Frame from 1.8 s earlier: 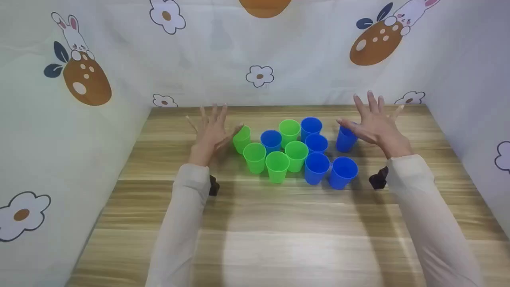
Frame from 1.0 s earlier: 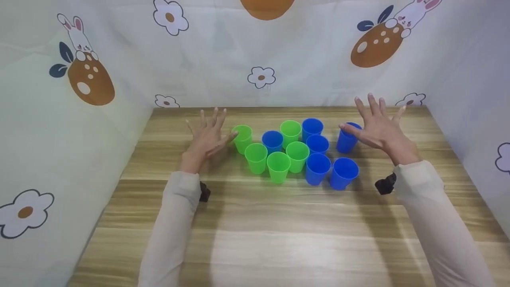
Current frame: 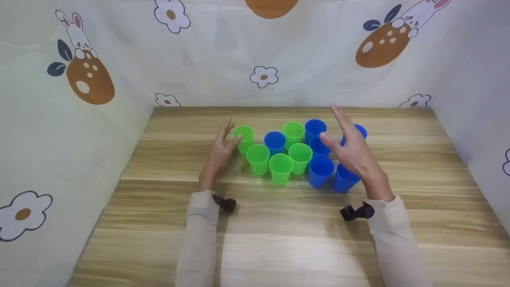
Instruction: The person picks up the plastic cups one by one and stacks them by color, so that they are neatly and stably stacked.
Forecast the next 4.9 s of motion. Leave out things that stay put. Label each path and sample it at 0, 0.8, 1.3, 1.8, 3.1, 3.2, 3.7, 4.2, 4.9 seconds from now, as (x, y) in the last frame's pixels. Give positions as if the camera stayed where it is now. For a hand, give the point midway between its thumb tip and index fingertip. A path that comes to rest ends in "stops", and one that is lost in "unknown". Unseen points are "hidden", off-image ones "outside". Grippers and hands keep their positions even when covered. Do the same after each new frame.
green plastic cup: (280, 169) (280, 169) (280, 169) (280, 169) (277, 168) (277, 169) (280, 146) (257, 129) (240, 120)
left hand: (232, 129) (236, 133) (238, 133) (241, 134) stops
right hand: (323, 121) (289, 148) (284, 157) (283, 167) (274, 165) (275, 164) (275, 142) (250, 125) (233, 114)

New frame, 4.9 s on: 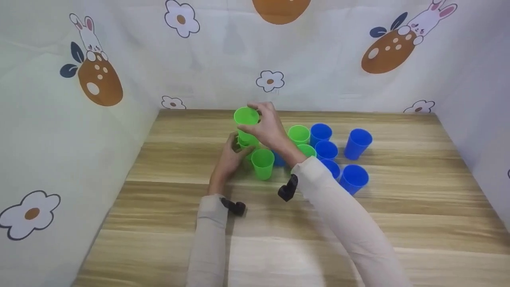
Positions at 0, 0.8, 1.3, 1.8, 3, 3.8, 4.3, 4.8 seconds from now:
green plastic cup: (246, 124) (248, 139) (247, 143) stops
green plastic cup: (263, 164) (263, 164) (263, 164) (263, 164) (264, 164) (263, 154) (256, 130) (246, 123)
right hand: (240, 117) (243, 134) (253, 135) (262, 149) (262, 162) (260, 151) (252, 127) (243, 120)

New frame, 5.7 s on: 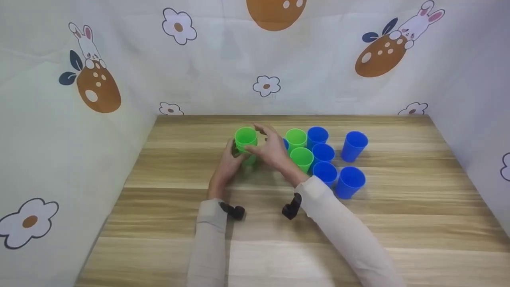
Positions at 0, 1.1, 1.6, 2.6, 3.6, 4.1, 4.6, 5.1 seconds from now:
green plastic cup: (301, 159) (301, 159) (301, 159) (300, 159) (282, 132) (261, 120) (246, 122) (247, 131)
right hand: (246, 137) (288, 142) (298, 149) (295, 153) (276, 123) (255, 110) (242, 114) (242, 123)

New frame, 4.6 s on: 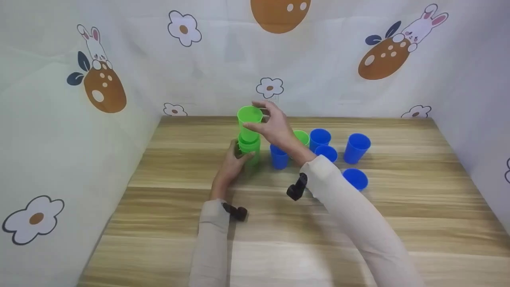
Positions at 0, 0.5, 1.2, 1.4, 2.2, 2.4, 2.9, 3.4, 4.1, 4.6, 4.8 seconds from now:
green plastic cup: (249, 123) (250, 132) (251, 139) stops
green plastic cup: (302, 139) (302, 139) (302, 139) (302, 139) (302, 139) (302, 139) (302, 139) (302, 147) (304, 135) (297, 127) (289, 125)
right hand: (246, 115) (245, 124) (260, 122) (270, 121) (293, 130) (293, 132) (292, 137) (293, 141) (294, 130) (288, 117) (281, 115)

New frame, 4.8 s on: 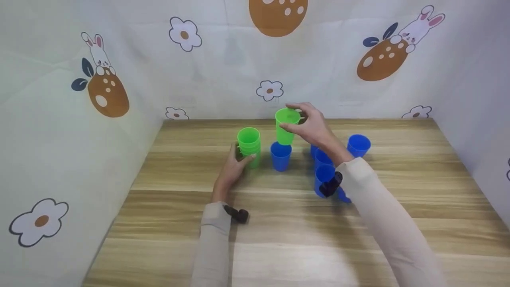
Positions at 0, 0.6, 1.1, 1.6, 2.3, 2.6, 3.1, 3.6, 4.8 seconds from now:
green plastic cup: (287, 126) (258, 117) (244, 124) (246, 122) (248, 133) stops
left hand: (247, 149) (247, 149) (247, 150) (247, 150) (248, 149) (247, 149) (245, 148) (235, 134) (281, 144)
right hand: (280, 117) (251, 108) (237, 116) (239, 115) (250, 126) (268, 129) (309, 134) (345, 142) (356, 168)

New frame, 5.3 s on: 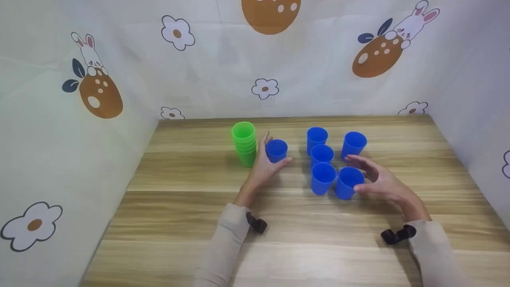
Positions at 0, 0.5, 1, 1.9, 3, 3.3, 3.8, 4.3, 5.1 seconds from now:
blue plastic cup: (277, 152) (277, 153) (278, 154) (277, 155) (278, 155) (278, 154) (279, 155) (285, 146) (330, 116)
blue plastic cup: (348, 183) (348, 182) (356, 173) (350, 178) stops
left hand: (276, 146) (274, 148) (276, 149) (276, 150) (276, 150) (277, 150) (278, 150) (283, 140) (328, 108)
right hand: (348, 174) (348, 180) (355, 169) (349, 173) (364, 140) (362, 134) (356, 139) stops

